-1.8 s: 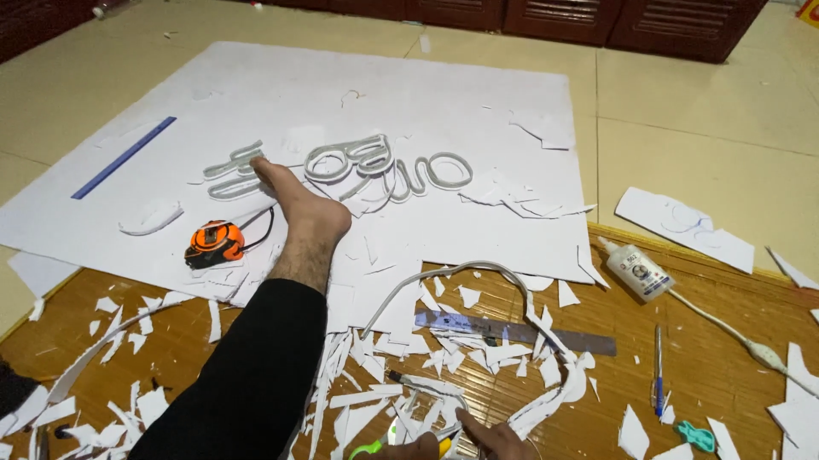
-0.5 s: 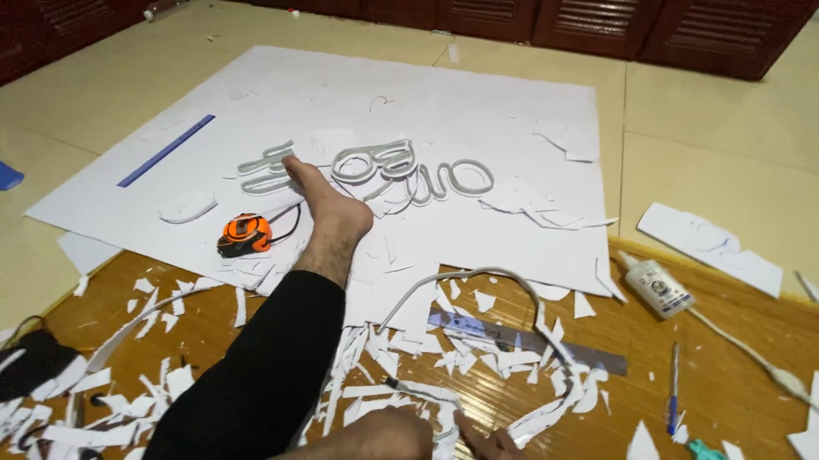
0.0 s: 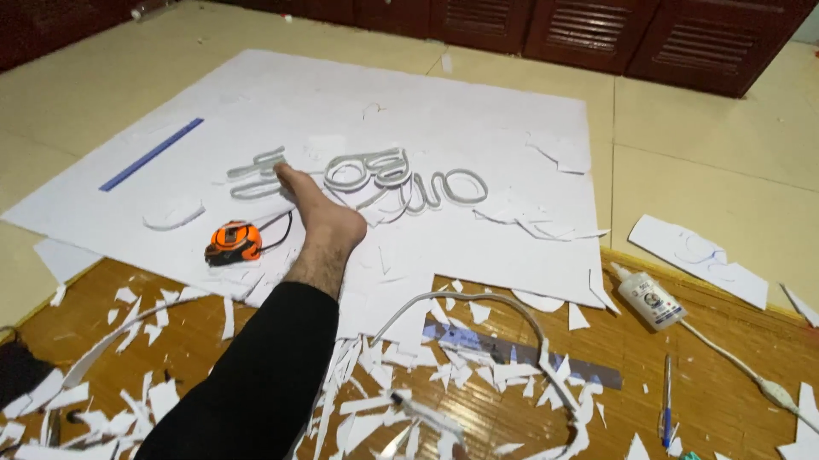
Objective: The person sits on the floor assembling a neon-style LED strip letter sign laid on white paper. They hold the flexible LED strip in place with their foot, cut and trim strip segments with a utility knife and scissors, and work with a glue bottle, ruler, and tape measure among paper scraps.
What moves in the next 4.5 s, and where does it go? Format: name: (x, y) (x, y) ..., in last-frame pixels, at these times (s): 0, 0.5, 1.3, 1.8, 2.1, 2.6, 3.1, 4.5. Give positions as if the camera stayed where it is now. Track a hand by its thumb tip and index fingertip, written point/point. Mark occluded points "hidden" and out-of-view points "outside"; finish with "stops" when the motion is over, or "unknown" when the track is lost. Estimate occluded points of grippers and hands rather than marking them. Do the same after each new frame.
yellow utility knife: hidden (403, 458) (429, 453) (442, 459) (451, 447) (454, 457) (451, 454) (439, 412)
LED strip letter on white foam backing: (436, 436) (448, 444) (471, 452) (468, 456) (468, 459) outside outside (471, 403)
left hand: (269, 183)/(300, 183) (330, 226)/(283, 171) (271, 179)/(280, 183) (272, 178)/(283, 188) (287, 181)/(296, 191) (278, 182)/(290, 191) (278, 177)/(291, 186) (334, 210)/(285, 166)

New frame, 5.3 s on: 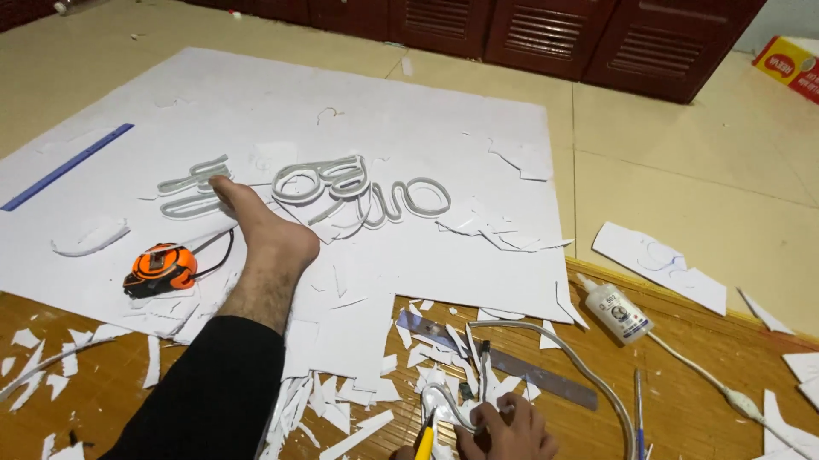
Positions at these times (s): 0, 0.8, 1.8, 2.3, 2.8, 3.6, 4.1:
LED strip letter on white foam backing: (443, 411) (439, 420) (431, 417) (429, 420) (429, 423) stops
left hand: (214, 189)/(227, 197) (221, 195)/(233, 203) (260, 190)/(238, 199) (238, 197)/(242, 204) stops
right hand: (456, 432)/(474, 427) (437, 427)/(451, 404) (429, 422)/(439, 414) (429, 419)/(440, 415) (428, 417)/(439, 413) (430, 418)/(445, 415) (437, 422)/(452, 389)

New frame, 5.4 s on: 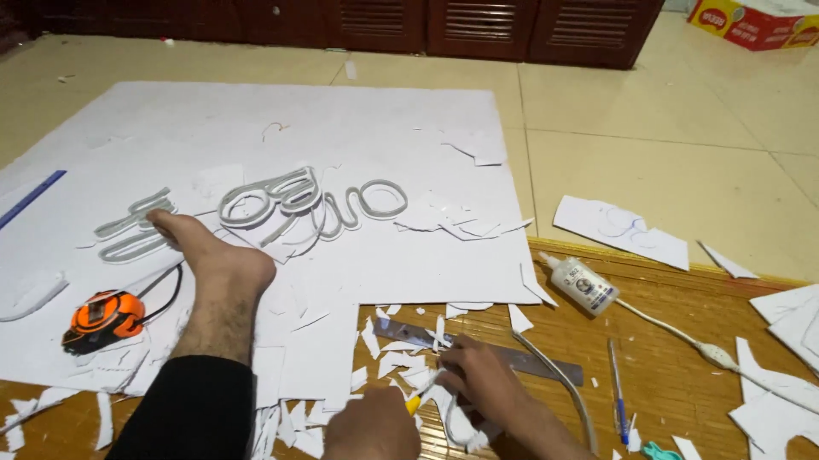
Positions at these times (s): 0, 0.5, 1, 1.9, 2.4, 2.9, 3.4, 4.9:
yellow utility knife: (413, 404) (421, 450) outside outside outside outside outside outside
LED strip letter on white foam backing: (450, 409) (460, 444) (451, 440) (448, 454) outside outside (416, 442) (405, 451)
left hand: (151, 225)/(172, 231) (156, 227)/(172, 232) (156, 228)/(168, 230) (181, 215)/(173, 231) (159, 228)/(177, 232) (160, 223)/(180, 234) (151, 235)/(172, 234) (147, 235)/(170, 235)
right hand: (438, 378)/(442, 375) (447, 414)/(446, 405) (442, 411)/(452, 413) (440, 433)/(434, 423) (436, 439)/(450, 434) (437, 437)/(445, 433) (432, 423)/(427, 389) outside/(429, 446)

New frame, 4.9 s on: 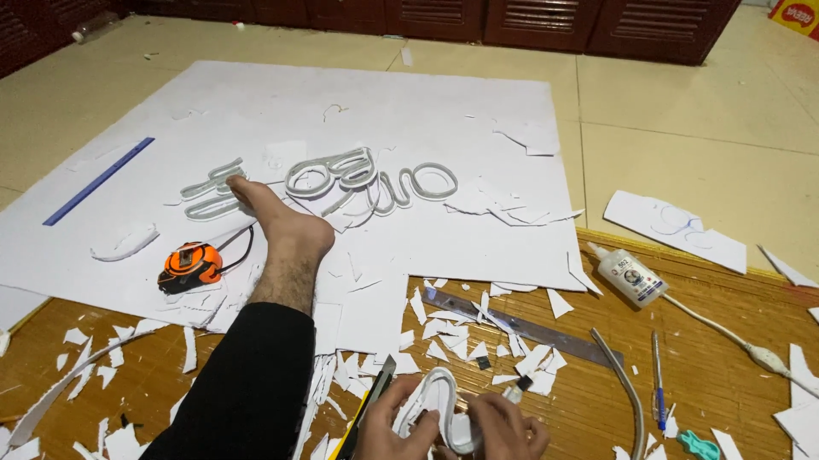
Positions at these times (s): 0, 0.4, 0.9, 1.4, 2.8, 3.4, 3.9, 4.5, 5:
left hand: (235, 191)/(247, 196) (241, 187)/(245, 196) (221, 189)/(237, 194) (238, 185)/(233, 189) (227, 190)/(244, 196) (224, 188)/(241, 197) (235, 200)/(270, 201) (233, 190)/(249, 197) (236, 191)/(247, 195)
right hand: (437, 445)/(458, 410) (455, 444)/(457, 416) (463, 432)/(452, 414) (467, 428)/(451, 411) (449, 445)/(451, 420) (461, 435)/(446, 419) unknown

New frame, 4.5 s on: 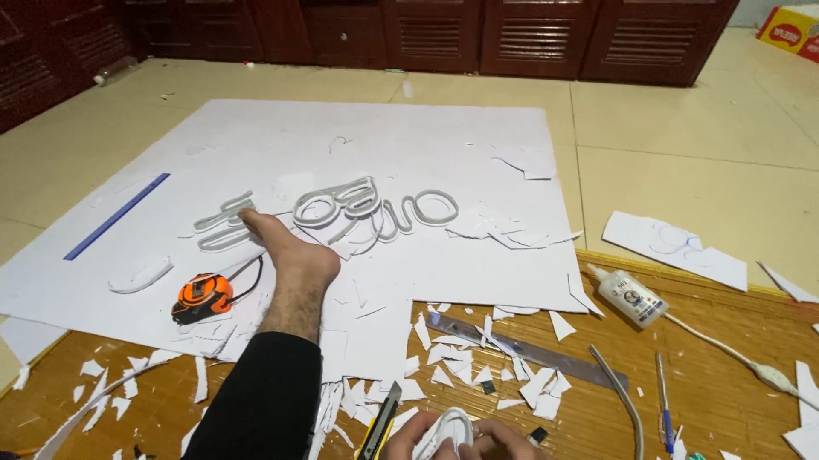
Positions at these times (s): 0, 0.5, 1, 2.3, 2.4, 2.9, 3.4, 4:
yellow utility knife: (380, 424) (380, 424) (380, 424) (380, 424) (380, 424) (380, 424) (380, 424) (374, 441)
LED strip letter on white foam backing: (449, 432) (454, 434) (451, 438) (458, 439) (457, 438) (458, 440) (462, 439) (497, 434)
left hand: (241, 221)/(256, 227) (244, 222)/(255, 224) (256, 211)/(249, 221) (237, 222)/(255, 230) (246, 220)/(258, 229) (255, 214)/(260, 228) (267, 217)/(253, 222) (275, 219)/(252, 222)
right hand: (464, 447)/(468, 434) (474, 449)/(466, 437) outside/(469, 458) outside/(477, 433) outside/(484, 430) outside/(478, 436) outside/(480, 436) outside/(525, 418)

